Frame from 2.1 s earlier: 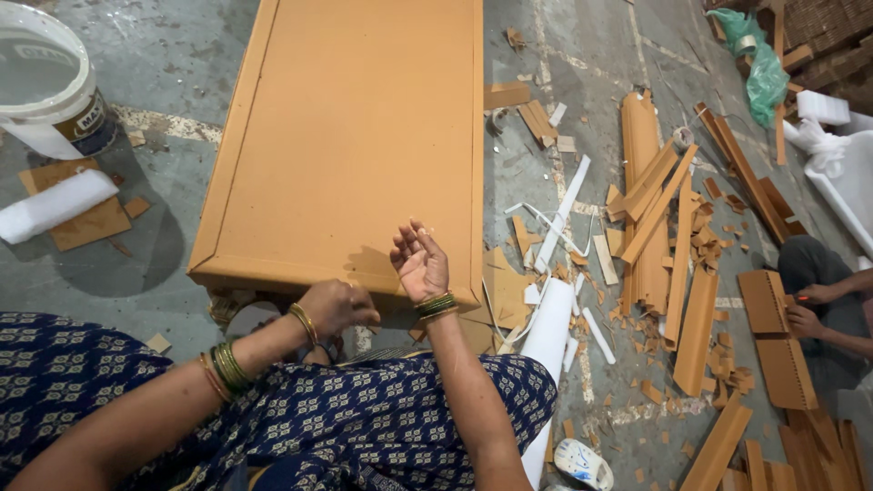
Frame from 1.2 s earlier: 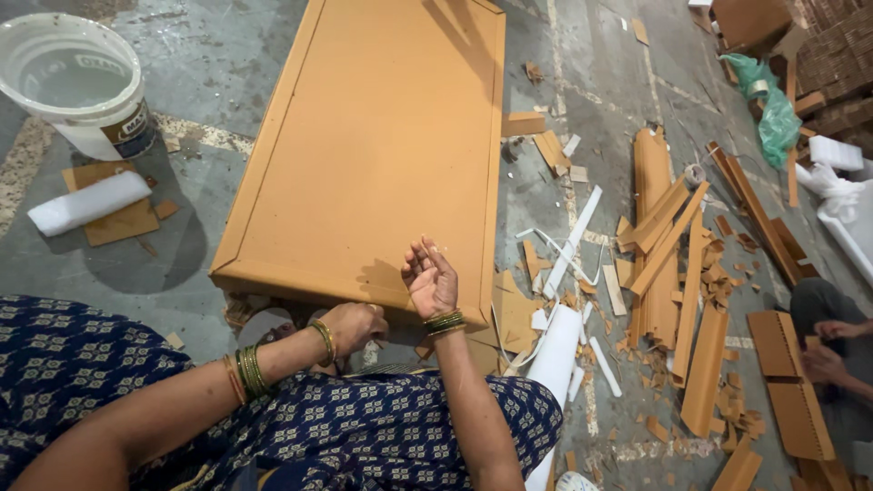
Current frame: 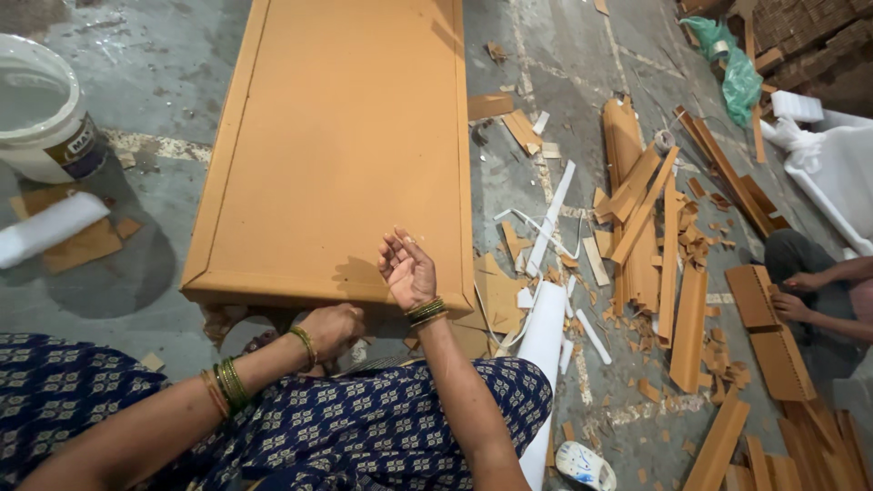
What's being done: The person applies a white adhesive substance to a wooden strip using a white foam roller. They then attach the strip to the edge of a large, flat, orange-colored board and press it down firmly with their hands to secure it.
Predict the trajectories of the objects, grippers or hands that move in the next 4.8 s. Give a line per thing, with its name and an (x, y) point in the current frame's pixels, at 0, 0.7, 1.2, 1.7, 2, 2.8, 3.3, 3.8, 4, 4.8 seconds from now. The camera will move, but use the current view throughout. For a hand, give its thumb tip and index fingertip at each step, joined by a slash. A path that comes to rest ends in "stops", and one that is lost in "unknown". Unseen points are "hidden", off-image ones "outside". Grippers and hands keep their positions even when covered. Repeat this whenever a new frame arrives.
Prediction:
left hand: (352, 337)/(354, 337) (354, 336)/(355, 315) (357, 330)/(351, 323) (351, 322)/(349, 321) (355, 318)/(354, 316) (367, 321)/(362, 314) (360, 327)/(373, 305) (386, 261)/(388, 241) (401, 266)/(405, 247) (396, 257)/(393, 239)
right hand: (409, 240)/(399, 231) (407, 239)/(397, 229) (405, 240)/(395, 230) (405, 239)/(395, 230) (405, 240)/(395, 231) (461, 230)/(413, 210) (474, 241)/(434, 214) (404, 266)/(439, 226) (396, 261)/(429, 230) (360, 268)/(398, 234)

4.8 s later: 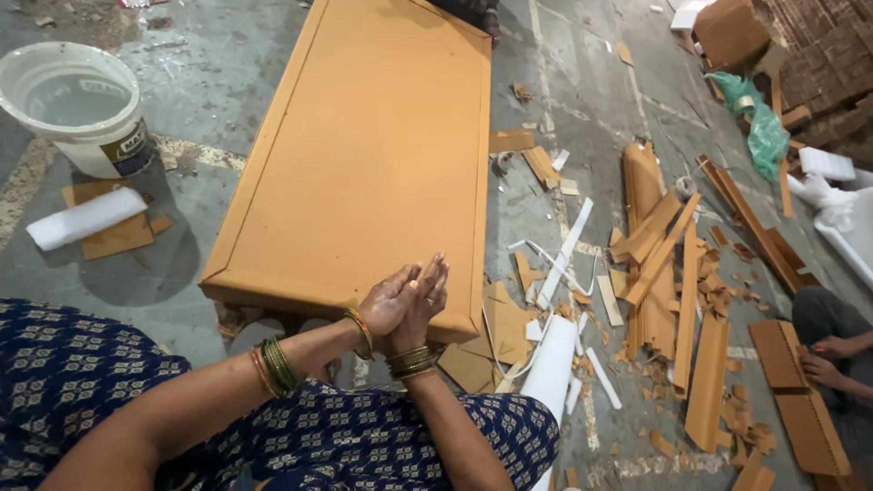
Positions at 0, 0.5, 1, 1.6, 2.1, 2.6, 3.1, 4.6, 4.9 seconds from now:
left hand: (414, 284)/(413, 266) (402, 268)/(409, 271) (394, 261)/(403, 275) (369, 244)/(408, 250) (415, 275)/(408, 258) (530, 237)/(531, 244) (479, 244)/(487, 257) (418, 348)/(422, 343) (422, 349)/(410, 345)
right hand: (380, 291)/(419, 261) (367, 300)/(390, 263) (379, 294)/(384, 272) (395, 296)/(399, 269) (447, 278)/(425, 257) (568, 271)/(535, 238) (493, 286)/(487, 248) (564, 262)/(529, 238) (658, 249)/(633, 224)

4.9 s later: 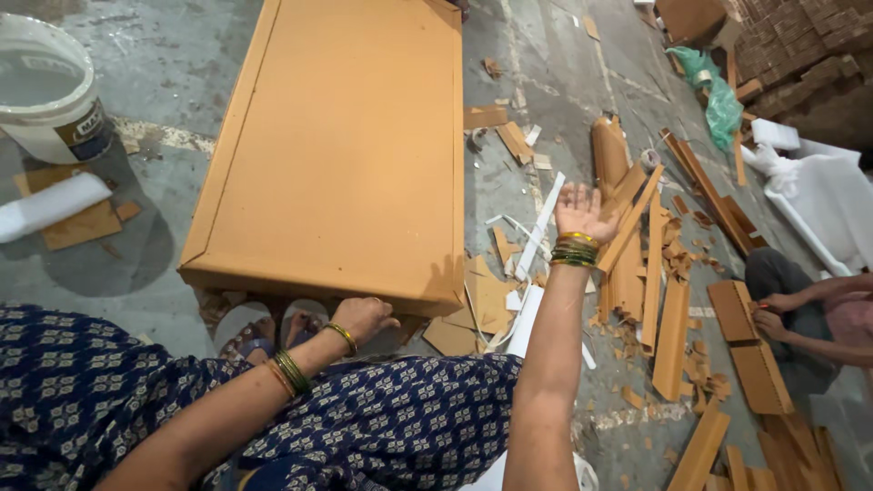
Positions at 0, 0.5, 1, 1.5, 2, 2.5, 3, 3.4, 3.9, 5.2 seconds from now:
left hand: (392, 324)/(380, 321) (370, 278)/(375, 263) (375, 265)/(387, 261) (354, 232)/(388, 247) (404, 288)/(412, 265) (400, 287)/(422, 287) (395, 278)/(417, 293) (373, 273)/(397, 293) (384, 281)/(414, 287) (361, 228)/(390, 240)
right hand: (616, 211)/(593, 187) (484, 244)/(440, 221) (361, 282)/(382, 240) (393, 310)/(379, 263) (502, 313)/(466, 269) (387, 326)/(431, 281) (371, 342)/(406, 287) (378, 344)/(402, 288) (397, 295)/(408, 275) (392, 314)/(398, 275)

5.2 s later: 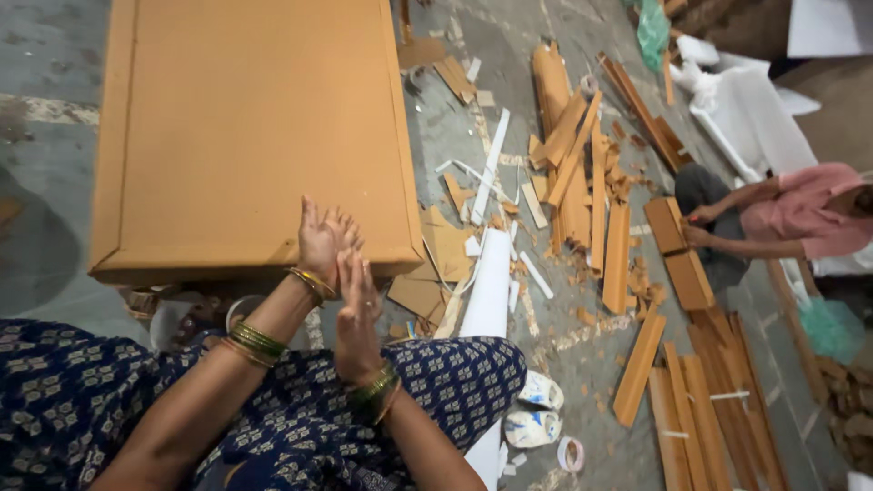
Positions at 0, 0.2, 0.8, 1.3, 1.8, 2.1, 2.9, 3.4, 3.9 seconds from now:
left hand: (302, 201)/(340, 206) (302, 198)/(362, 205) (318, 208)/(359, 210) (347, 251)/(355, 249) (345, 251)/(369, 250) (291, 228)/(305, 220) (276, 215)/(303, 204) (283, 215)/(341, 219) (219, 206)/(287, 193)
right hand: (353, 309)/(354, 258) (359, 288)/(370, 240) (455, 271)/(404, 243) (428, 291)/(432, 246) (368, 326)/(386, 260) (339, 339)/(361, 263) (338, 331)/(365, 262) (343, 298)/(375, 238) (333, 303)/(354, 251)

